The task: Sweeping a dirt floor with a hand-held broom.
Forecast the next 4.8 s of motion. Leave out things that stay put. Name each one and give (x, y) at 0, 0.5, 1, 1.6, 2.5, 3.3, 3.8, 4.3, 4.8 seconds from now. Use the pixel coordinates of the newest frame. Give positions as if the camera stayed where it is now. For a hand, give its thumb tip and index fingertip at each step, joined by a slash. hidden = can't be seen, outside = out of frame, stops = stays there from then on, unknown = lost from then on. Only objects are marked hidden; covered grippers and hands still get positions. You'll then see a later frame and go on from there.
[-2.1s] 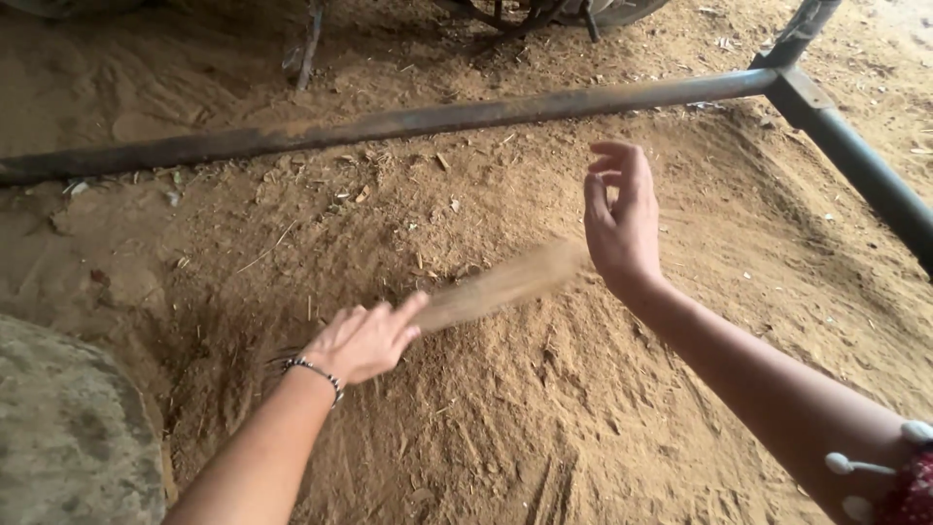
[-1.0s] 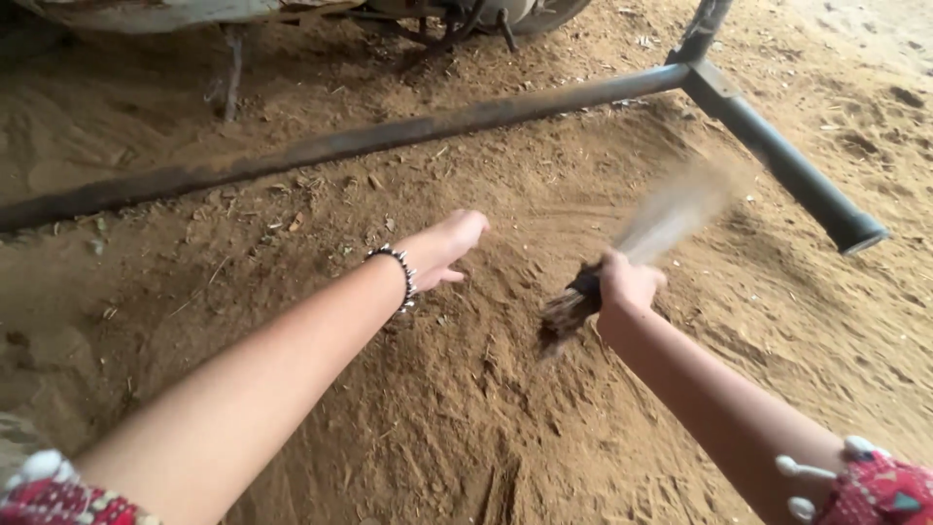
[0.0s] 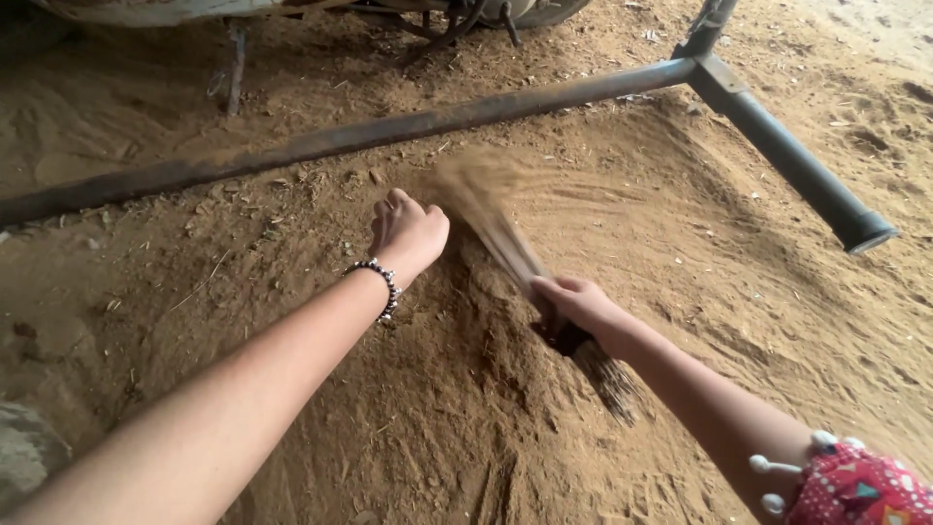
stick hand broom: (525, 274) (664, 270) (660, 258) (698, 273) (567, 269) (473, 280) (507, 272) (614, 281) (625, 236)
left hand: (434, 216)/(390, 193) (433, 203)/(390, 172) (462, 215)/(421, 189) (480, 232)/(448, 205) (471, 237)/(440, 217) (454, 235)/(409, 211) (461, 244)/(423, 220) stops
right hand: (538, 284)/(532, 293) (650, 262)/(646, 272) (652, 262)/(644, 272) (694, 274)/(675, 288) (565, 280)/(561, 288) (483, 308)/(491, 325) (482, 275)/(470, 298) (550, 252)/(530, 261) (609, 235)/(584, 253)

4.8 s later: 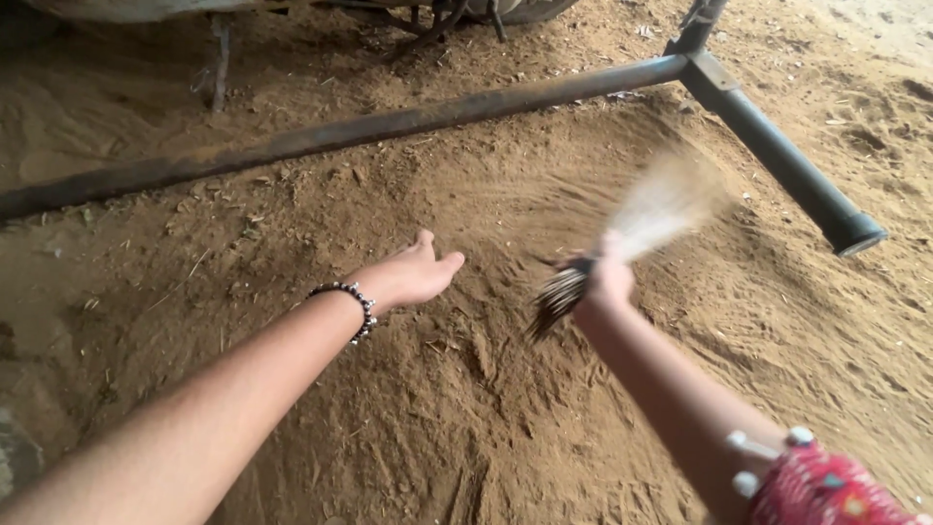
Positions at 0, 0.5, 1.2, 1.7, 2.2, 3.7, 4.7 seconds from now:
stick hand broom: (627, 242) (582, 246) (603, 242) (434, 348) (507, 279) (443, 199) (363, 355)
left hand: (460, 256)/(419, 229) (464, 256)/(425, 234) (444, 254)/(408, 231) (421, 236)/(368, 204) (423, 220)/(373, 170) (449, 302)/(443, 290) (290, 385)/(293, 346)
right hand: (610, 241)/(584, 259) (592, 250)/(586, 274) (589, 243)/(577, 268) (459, 339)/(478, 361) (505, 281)/(503, 304) (460, 215)/(439, 240) (620, 155)/(611, 137)

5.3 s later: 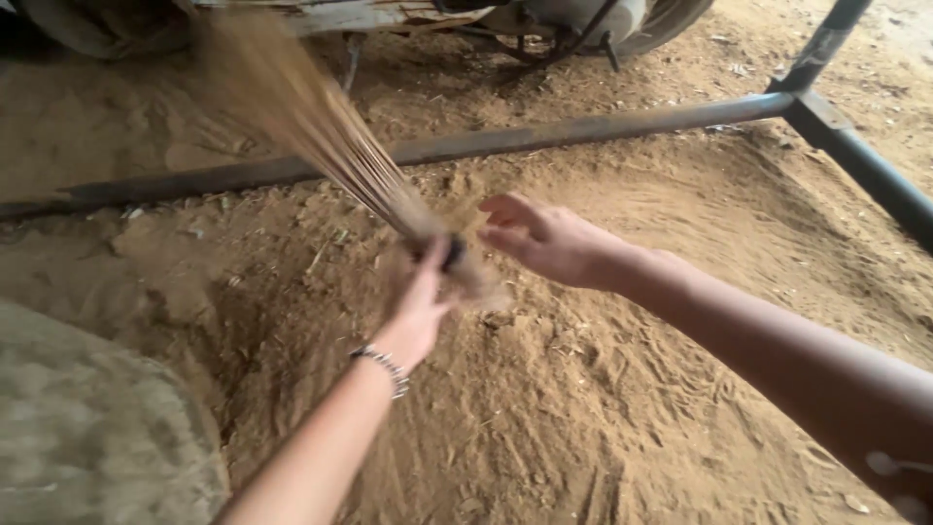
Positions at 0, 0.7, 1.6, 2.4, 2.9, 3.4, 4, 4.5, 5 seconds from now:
stick hand broom: (362, 172) (465, 237) (373, 418) (422, 278) (394, 449) (370, 341) (430, 387) (374, 234) (358, 239)
left hand: (439, 234)/(437, 239) (526, 242)/(539, 249) (314, 338)/(321, 285) (210, 323)/(199, 262) (176, 294)/(114, 253) (182, 299)/(127, 261) (241, 288)/(202, 262) (359, 293)/(328, 301) (371, 293)/(356, 280)
right hand: (485, 233)/(479, 213) (516, 253)/(499, 218) (429, 356)/(361, 403) (471, 291)/(456, 273) (417, 402)/(386, 409) (406, 334)/(410, 324) (471, 352)/(466, 334) (399, 262)/(391, 277) (469, 174)/(474, 182)

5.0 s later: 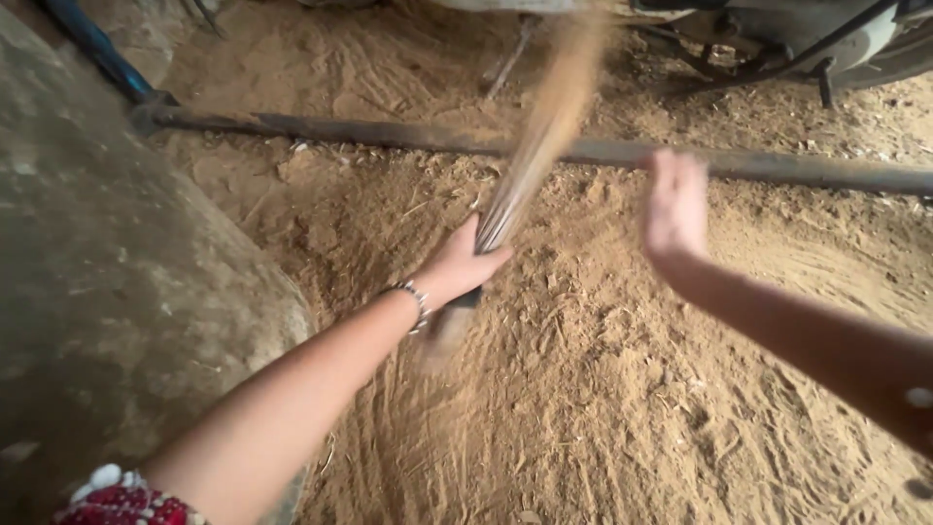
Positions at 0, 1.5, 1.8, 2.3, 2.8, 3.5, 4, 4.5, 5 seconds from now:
stick hand broom: (518, 193) (505, 342) (489, 317) (573, 382) (513, 312) (522, 369) (499, 303) (481, 278) (507, 416)
left hand: (518, 249)/(501, 233) (479, 328)/(453, 358) (483, 306)/(450, 331) (551, 357)/(516, 380) (492, 317)/(462, 341) (498, 349)/(472, 368) (486, 304)/(466, 337) (468, 276)/(460, 315) (483, 394)/(456, 399)
right hand: (658, 152)/(653, 162) (724, 132)/(715, 113) (681, 171)/(671, 152) (681, 169)/(672, 144) (690, 165)/(680, 139) (691, 171)/(686, 143) (705, 168)/(701, 137) (690, 181)/(684, 150) (680, 168)/(672, 142)

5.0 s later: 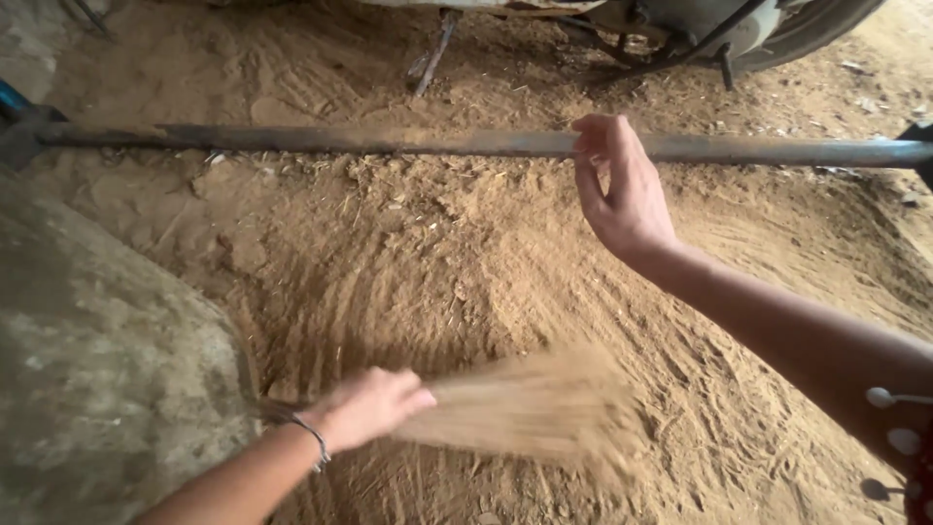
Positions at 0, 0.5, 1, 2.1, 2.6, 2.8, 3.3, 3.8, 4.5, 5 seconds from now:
stick hand broom: (452, 411) (475, 431) (451, 380) (437, 305) (396, 257) (461, 392) (394, 308) (436, 283) (446, 264) (439, 277)
left hand: (426, 393)/(400, 401) (436, 396)/(405, 402) (420, 351)/(393, 364) (415, 311)/(394, 331) (379, 285)/(366, 300) (429, 363)/(408, 375) (355, 302)/(345, 333) (419, 293)/(415, 319) (429, 266)/(414, 319) (427, 272)/(416, 312)
right hand: (592, 154)/(582, 129) (611, 149)/(608, 122) (608, 154)/(601, 127) (623, 157)/(610, 124) (618, 152)/(609, 121) (621, 152)/(614, 122) (627, 149)/(620, 116) (610, 149)/(603, 116) (609, 159)/(600, 125) (612, 165)/(602, 128)

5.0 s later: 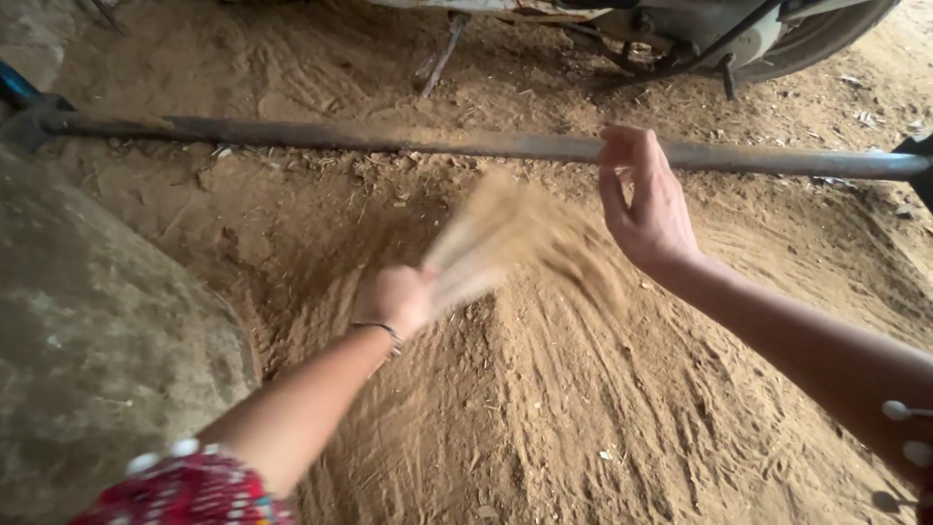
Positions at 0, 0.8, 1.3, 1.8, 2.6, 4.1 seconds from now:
stick hand broom: (445, 274) (343, 297) (579, 410) (441, 239) (383, 282) (518, 301)
left hand: (433, 269)/(421, 308) (330, 294)/(335, 339) (537, 370)/(509, 384) (421, 240)/(419, 275) (381, 277)/(381, 334) (513, 294)/(487, 331)
right hand: (615, 169)/(607, 133) (616, 160)/(607, 128) (613, 153)/(606, 122) (628, 149)/(624, 117) (634, 152)/(626, 120) (639, 135)/(636, 100)

